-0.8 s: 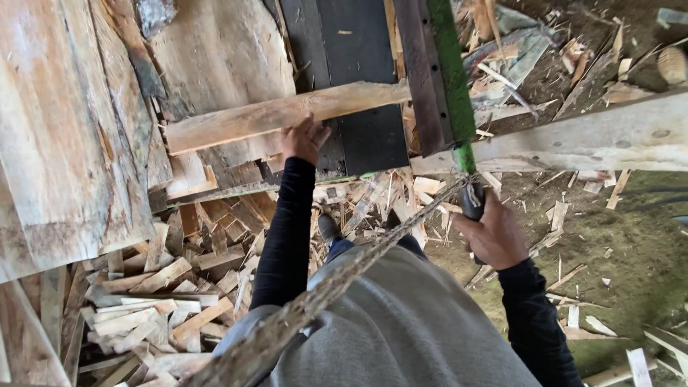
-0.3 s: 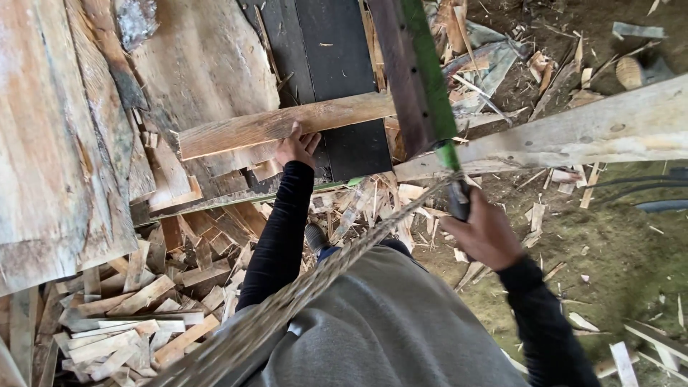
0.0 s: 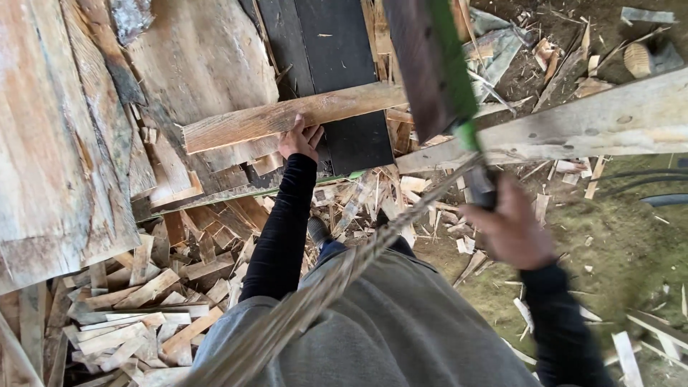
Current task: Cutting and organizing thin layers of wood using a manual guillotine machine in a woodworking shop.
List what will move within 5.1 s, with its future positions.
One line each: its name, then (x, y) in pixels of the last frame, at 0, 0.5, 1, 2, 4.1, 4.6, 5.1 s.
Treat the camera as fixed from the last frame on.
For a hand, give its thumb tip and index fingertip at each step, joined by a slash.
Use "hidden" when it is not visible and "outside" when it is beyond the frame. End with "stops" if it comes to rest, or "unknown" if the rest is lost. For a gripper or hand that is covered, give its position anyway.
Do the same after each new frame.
narrow wood veneer strip: (295, 116) (258, 152) (250, 265) hidden hidden hidden hidden
guillotine blade arm with green handle: (432, 65) (343, 95) (317, 153) (318, 60) outside stops
large cracked veneer sheet: (59, 124) (59, 124) (59, 124) (59, 124) outside outside outside
left hand: (298, 119)/(293, 122) (271, 151)/(273, 147) (249, 268)/(256, 261) (241, 215)/(234, 209) (66, 237)/(35, 261) (34, 242)/(20, 250) outside
right hand: (462, 207)/(481, 196) (415, 212)/(426, 204) (400, 207)/(405, 197) (410, 213)/(423, 205) (364, 219)/(358, 194) (240, 250)/(232, 229) (95, 211)/(92, 193)

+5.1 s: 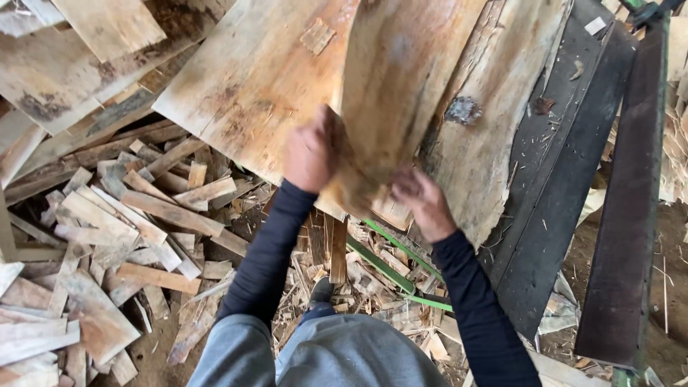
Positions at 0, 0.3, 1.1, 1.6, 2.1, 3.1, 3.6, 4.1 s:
large cracked veneer sheet: (398, 75) (444, 110) (439, 108) (440, 106) (425, 100) (355, 114) stops
long orange-streaked veneer piece: hidden hidden hidden hidden hidden (444, 114) (444, 123) (446, 135)
left hand: (334, 123)/(330, 126) (386, 237)/(376, 215) (402, 277)/(386, 220) (397, 272)/(408, 237) (302, 218)/(305, 202) (262, 231)/(277, 231) (340, 248)/(346, 244) (360, 289)/(360, 283)
right hand: (396, 188)/(392, 172) (453, 185)/(482, 186) (469, 179)/(471, 180) (445, 199)/(463, 200) (354, 136)/(356, 127) (398, 218)/(437, 200) (386, 237)/(408, 199) (450, 226)/(451, 232)

